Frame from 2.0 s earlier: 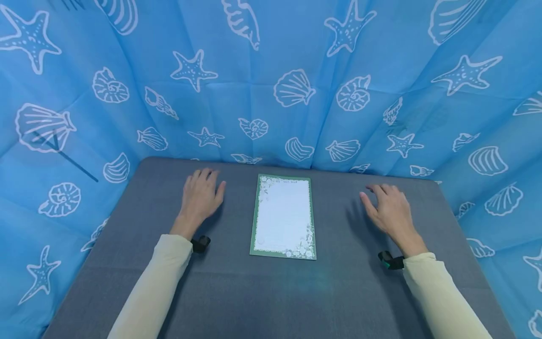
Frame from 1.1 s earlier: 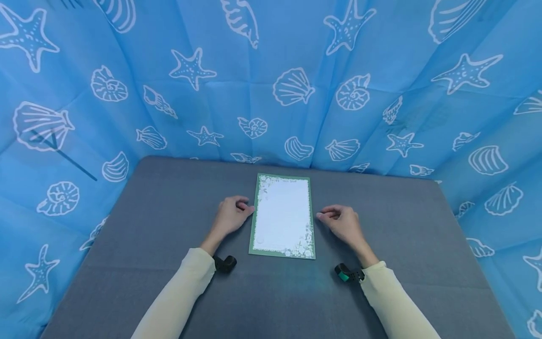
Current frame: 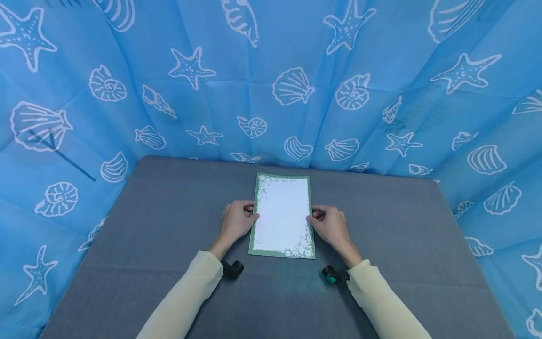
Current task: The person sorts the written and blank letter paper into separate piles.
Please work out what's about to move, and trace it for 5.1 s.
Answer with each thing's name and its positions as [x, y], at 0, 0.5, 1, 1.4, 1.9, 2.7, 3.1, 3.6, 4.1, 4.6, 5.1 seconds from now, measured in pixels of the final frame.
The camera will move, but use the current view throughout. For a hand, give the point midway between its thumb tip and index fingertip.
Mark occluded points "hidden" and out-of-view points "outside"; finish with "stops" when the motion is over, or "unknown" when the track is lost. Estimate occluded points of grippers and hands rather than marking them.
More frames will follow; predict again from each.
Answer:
green-bordered letter paper: [282, 215] [283, 214] [282, 214] [281, 215] [280, 211] [249, 203] [231, 204] [220, 207] [217, 209] stops
left hand: [263, 208] [262, 207] [261, 207] [260, 207] [257, 205] [226, 195] [210, 196] [199, 198] [195, 201] [194, 203] [207, 198]
right hand: [315, 211] [315, 211] [315, 212] [314, 212] [314, 211] [284, 202] [264, 201] [252, 205] [249, 209] [249, 208] [257, 206]

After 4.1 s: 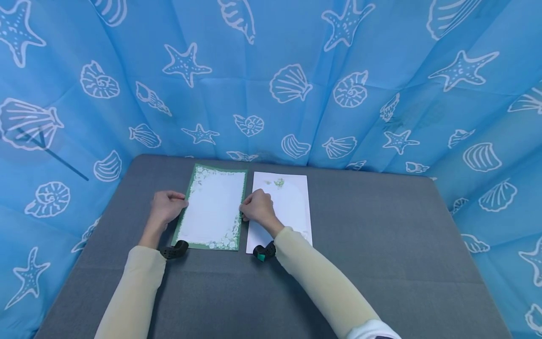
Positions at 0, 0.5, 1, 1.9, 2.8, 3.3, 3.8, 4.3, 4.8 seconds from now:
left hand: [191, 200] [191, 203] [204, 197] [248, 207] [257, 210] [258, 209] [258, 209] [260, 208] [262, 207]
right hand: [247, 208] [247, 207] [254, 205] [297, 208] [317, 213] [316, 213] stops

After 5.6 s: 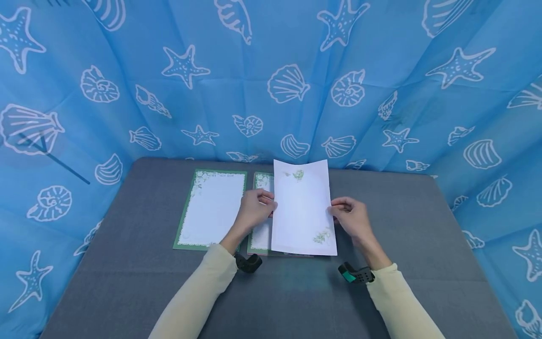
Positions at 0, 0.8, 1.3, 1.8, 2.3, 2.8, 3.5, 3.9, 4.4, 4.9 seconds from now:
white letter paper with leaf motifs: [302, 208] [330, 209] [341, 213] [348, 213] [349, 215] stops
green-bordered letter paper: [262, 232] [262, 232] [262, 232] [262, 232] [262, 232] [262, 232] [262, 232] [262, 232] [262, 232] [282, 214]
left hand: [281, 201] [307, 205] [318, 207] [324, 209] [324, 215] [325, 214] [313, 207] [290, 204] [267, 199] [261, 203]
right hand: [335, 206] [364, 207] [377, 208] [383, 209] [384, 213] [384, 216] [364, 213] [340, 211] [319, 210] [316, 210]

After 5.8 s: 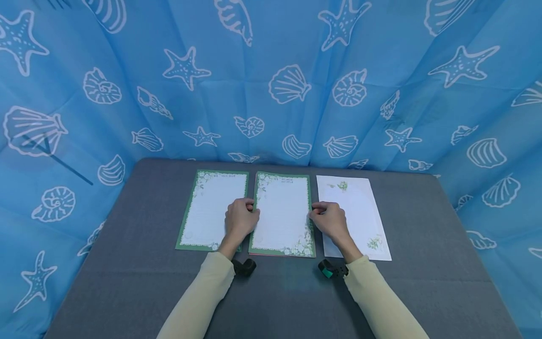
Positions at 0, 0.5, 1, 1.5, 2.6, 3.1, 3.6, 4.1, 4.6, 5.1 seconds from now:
green-bordered letter paper: [282, 214] [282, 215] [282, 213] [275, 210] [247, 207] [234, 207] [225, 206] [218, 207] stops
left hand: [262, 204] [262, 204] [262, 203] [254, 198] [229, 195] [218, 195] [208, 194] [201, 195] [197, 196] [193, 201]
right hand: [317, 209] [318, 208] [315, 206] [307, 201] [277, 197] [264, 198] [256, 198] [249, 198] stops

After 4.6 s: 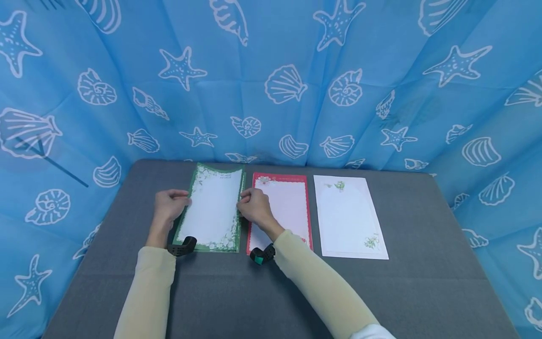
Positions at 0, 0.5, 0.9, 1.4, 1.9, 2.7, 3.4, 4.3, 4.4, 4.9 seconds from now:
left hand: [194, 196] [190, 202] [191, 202] [202, 196] [229, 198] [253, 202] [257, 206] stops
right hand: [244, 200] [246, 202] [248, 204] [255, 203] [276, 199] [303, 199] [315, 207] stops

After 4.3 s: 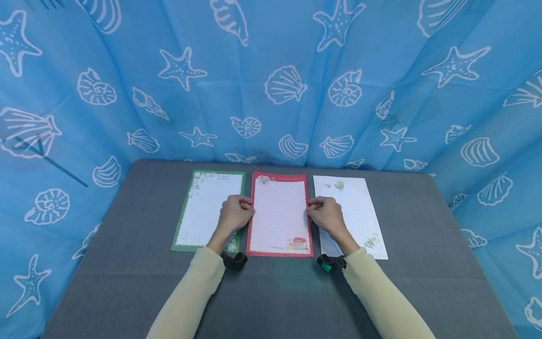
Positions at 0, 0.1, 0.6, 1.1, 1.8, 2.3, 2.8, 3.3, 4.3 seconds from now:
red-bordered letter paper: [279, 214] [279, 214] [280, 214] [281, 211] [300, 208] [316, 209] [329, 210] [340, 211] [347, 215]
left hand: [259, 207] [259, 207] [259, 206] [258, 204] [276, 202] [293, 202] [305, 203] [316, 206] [323, 210]
right hand: [314, 207] [314, 207] [313, 205] [313, 204] [333, 200] [350, 202] [362, 202] [373, 202] [381, 206]

